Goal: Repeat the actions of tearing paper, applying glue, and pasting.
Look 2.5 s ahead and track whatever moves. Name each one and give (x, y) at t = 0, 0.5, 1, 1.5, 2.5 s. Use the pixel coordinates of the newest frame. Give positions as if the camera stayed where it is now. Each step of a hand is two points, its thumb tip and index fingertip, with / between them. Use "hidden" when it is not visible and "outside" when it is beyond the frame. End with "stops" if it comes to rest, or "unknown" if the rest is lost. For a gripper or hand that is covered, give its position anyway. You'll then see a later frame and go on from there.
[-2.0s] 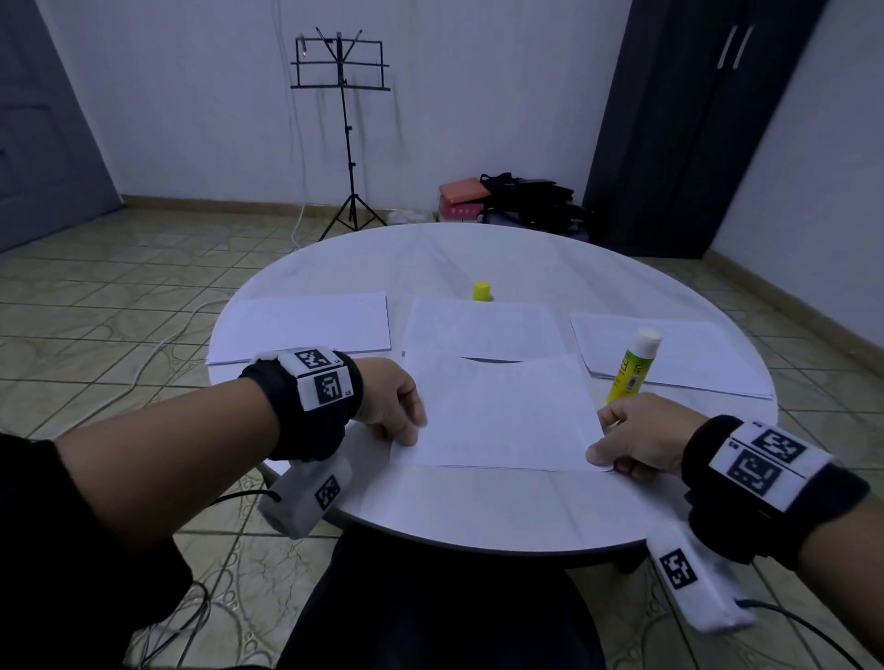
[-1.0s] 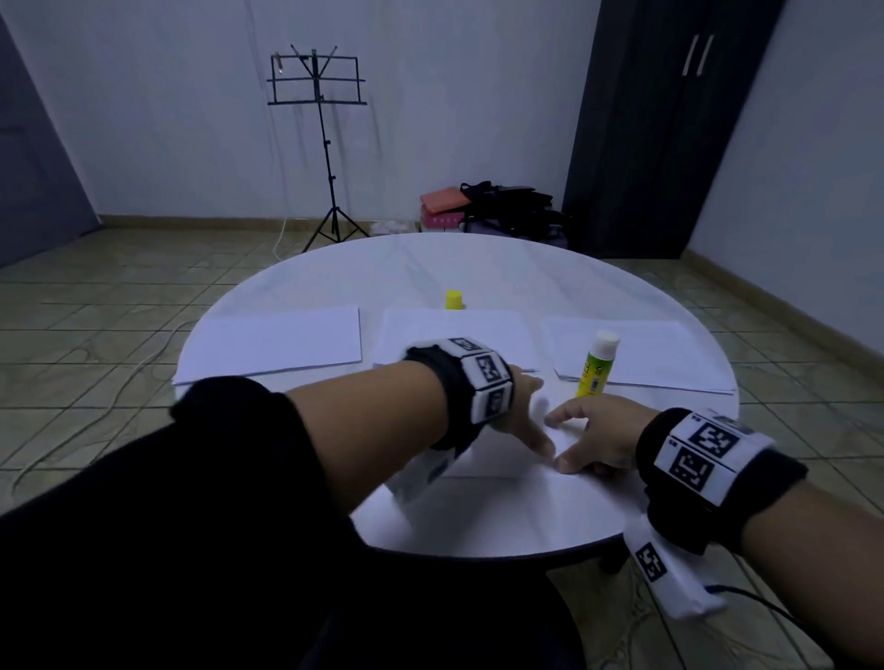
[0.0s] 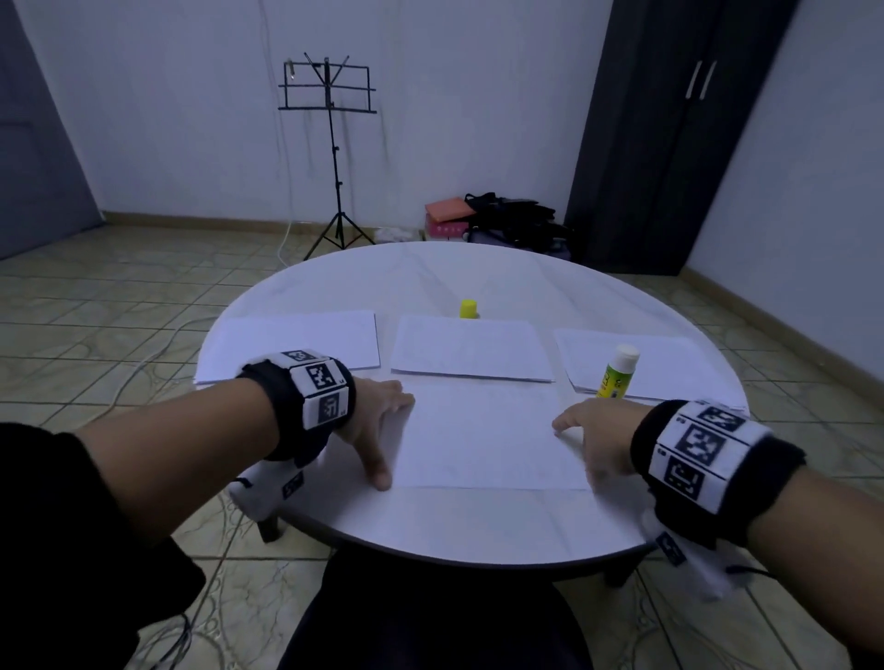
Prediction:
white paper sheet: (483, 432) (424, 450) (483, 447) (472, 445) (465, 339)
left hand: (386, 480)/(406, 397) (370, 494)/(396, 398) (389, 480)/(398, 400) (425, 435)/(402, 372) (401, 348)/(403, 324)
right hand: (584, 457)/(552, 420) (445, 486)/(427, 409) (581, 503)/(541, 419) (584, 506)/(517, 393) (510, 357)/(526, 351)

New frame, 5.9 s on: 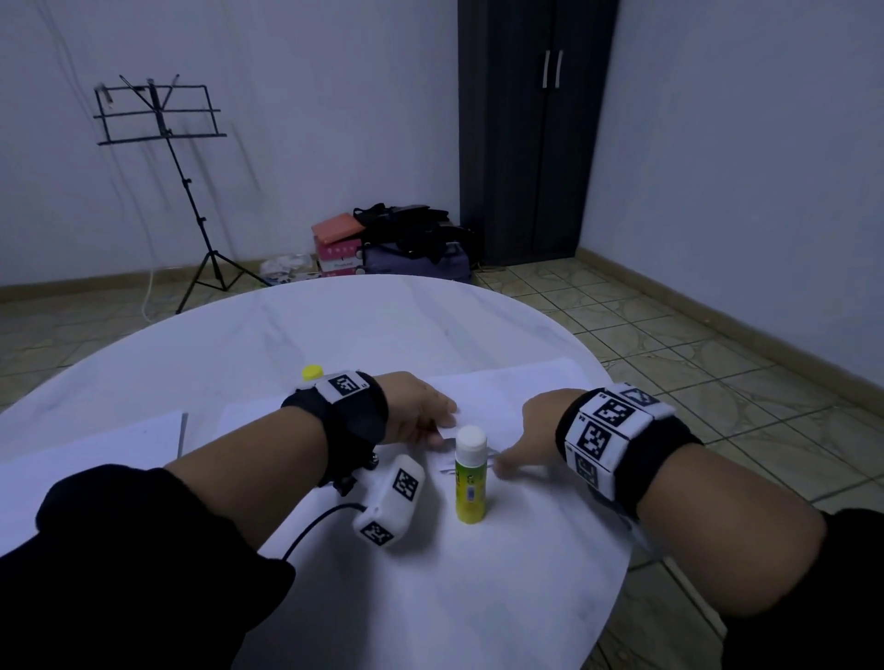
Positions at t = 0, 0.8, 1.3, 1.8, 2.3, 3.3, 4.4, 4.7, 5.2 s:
yellow glue stick: (471, 475) (471, 475) (471, 475) (471, 475) (471, 475) (298, 452) (362, 460) (167, 570) (287, 619)
white paper sheet: (508, 401) (506, 393) (520, 388) (528, 371) (432, 386) (318, 569) (332, 565) stops
left hand: (442, 432)/(454, 419) (443, 418)/(447, 415) (441, 412)/(443, 408) (445, 415)/(445, 417) (344, 393)/(353, 380) outside/(190, 561) outside/(196, 563) outside/(179, 538) outside/(206, 571)
right hand: (501, 466)/(541, 449) (571, 417)/(561, 402) (510, 433)/(509, 442) (563, 460)/(554, 406) (545, 448)/(553, 426) (285, 473)/(307, 444) (343, 474)/(370, 471) (131, 585)/(178, 572) (265, 642)/(275, 617)

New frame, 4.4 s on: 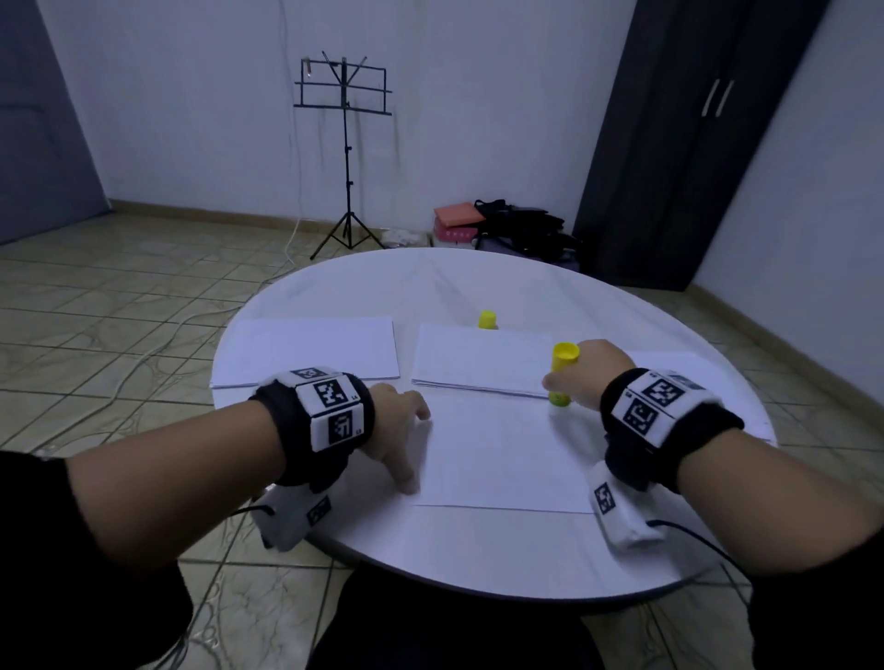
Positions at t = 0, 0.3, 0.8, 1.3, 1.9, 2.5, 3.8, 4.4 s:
yellow glue stick: (562, 374) (442, 398) (527, 446) (597, 404) (620, 384) (630, 406) hidden hidden
left hand: (412, 493)/(423, 414) (415, 498)/(415, 394) (417, 501)/(429, 421) (415, 503)/(460, 418) (412, 502)/(439, 408) (415, 500)/(416, 416) (268, 368)/(256, 315) (267, 363)/(250, 304)
right hand: (546, 380)/(566, 384) (422, 400)/(446, 402) (516, 454)/(513, 446) (576, 406)/(596, 413) (621, 410)/(631, 408) (613, 443)/(641, 426) (337, 374)/(355, 360) (335, 381)/(347, 370)

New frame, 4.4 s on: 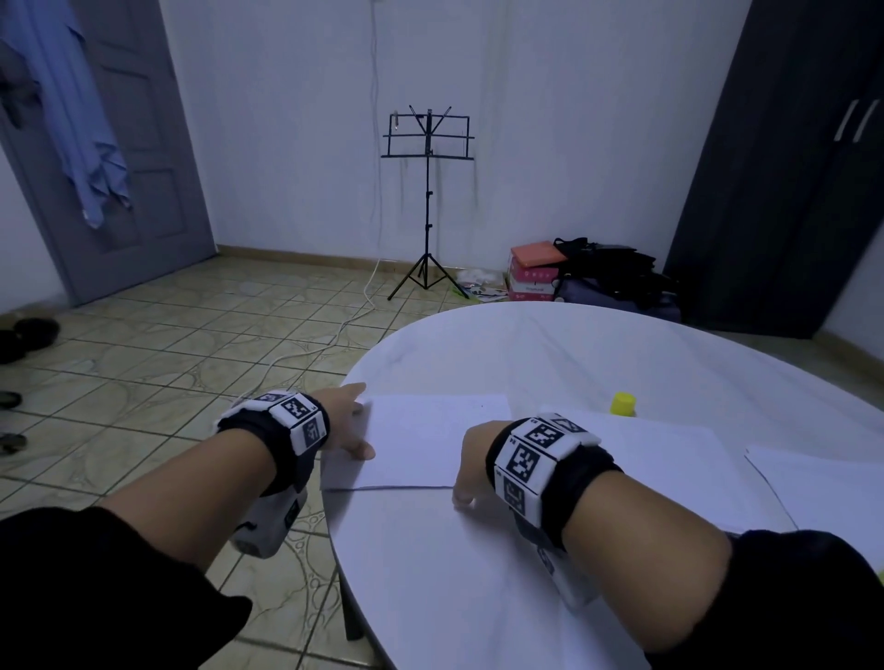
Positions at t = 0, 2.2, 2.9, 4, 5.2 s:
white paper sheet: (418, 439) (424, 437) (429, 424) (442, 432) (511, 396)
left hand: (372, 449)/(355, 377) (380, 422)/(369, 433) (381, 410)/(378, 411) (408, 420)/(398, 417) (444, 452)/(429, 463)
right hand: (458, 490)/(477, 483) (468, 499)/(468, 496) (428, 464)/(414, 461) (490, 480)/(485, 484) (593, 413)/(585, 398)

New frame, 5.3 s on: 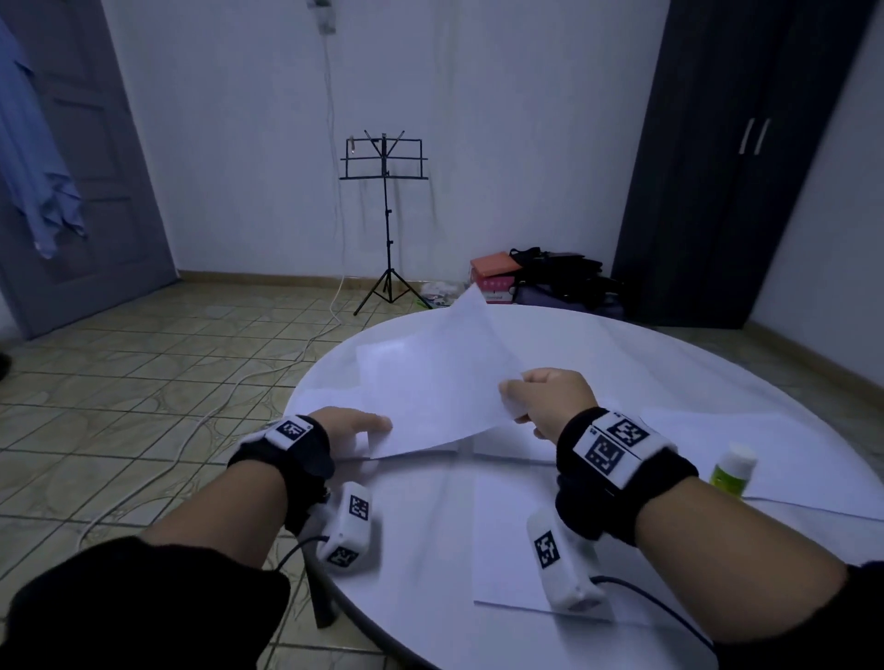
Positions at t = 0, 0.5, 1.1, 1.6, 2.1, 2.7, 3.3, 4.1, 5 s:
white paper sheet: (442, 381) (531, 440) (603, 546) (600, 549) (600, 550) (600, 549) (599, 548) (613, 579) (573, 552)
left hand: (391, 427)/(378, 438) (432, 469)/(426, 420) (494, 561)/(505, 546) (500, 564)/(502, 543) (501, 568)/(501, 543) (497, 571)/(502, 546) (497, 572)/(502, 548) (655, 574)/(626, 500) (477, 600)/(484, 485)
right hand: (504, 389)/(510, 402) (625, 506)/(655, 501) (699, 601)/(748, 601) (701, 596)/(755, 596) (701, 600)/(751, 597) (698, 597)/(746, 591) (699, 601)/(736, 586) (701, 602)/(682, 555) (658, 571)/(682, 577)

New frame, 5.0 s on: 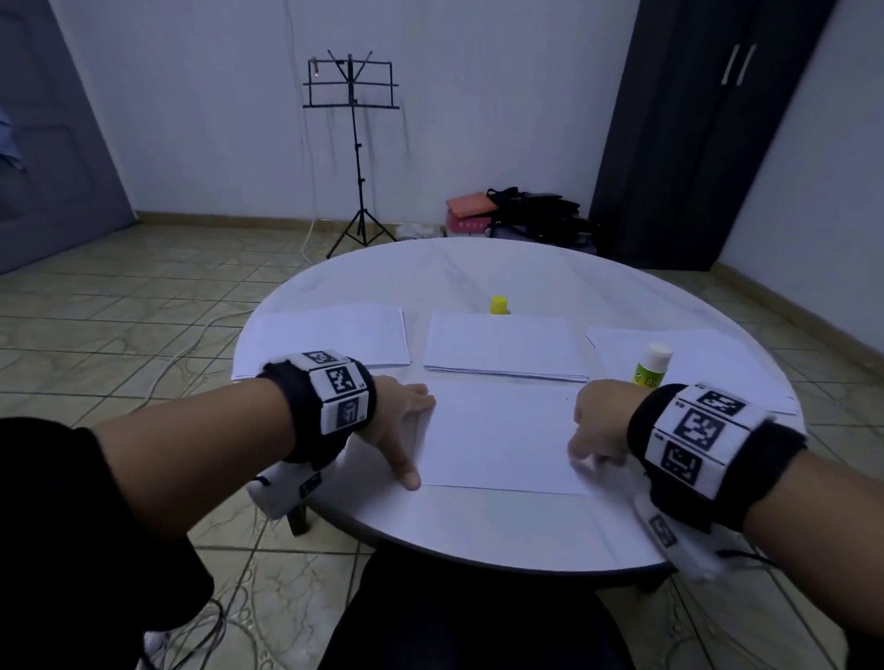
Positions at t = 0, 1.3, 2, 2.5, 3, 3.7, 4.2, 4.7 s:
white paper sheet: (500, 435) (524, 429) (517, 396) (499, 323) (499, 325) (549, 296) stops
left hand: (416, 481)/(431, 391) (470, 446)/(443, 357) (424, 400)/(450, 367) (443, 337)/(434, 308) (458, 372)/(442, 339) (594, 399)/(573, 370) (627, 355)/(601, 319) (627, 362)/(616, 307)
right hand: (575, 450)/(593, 451) (608, 484)/(567, 416) (560, 440)/(562, 426) (548, 346)/(562, 332) (526, 381)/(550, 344) (635, 467)/(620, 462) (700, 396)/(667, 373) (700, 399)/(662, 377)

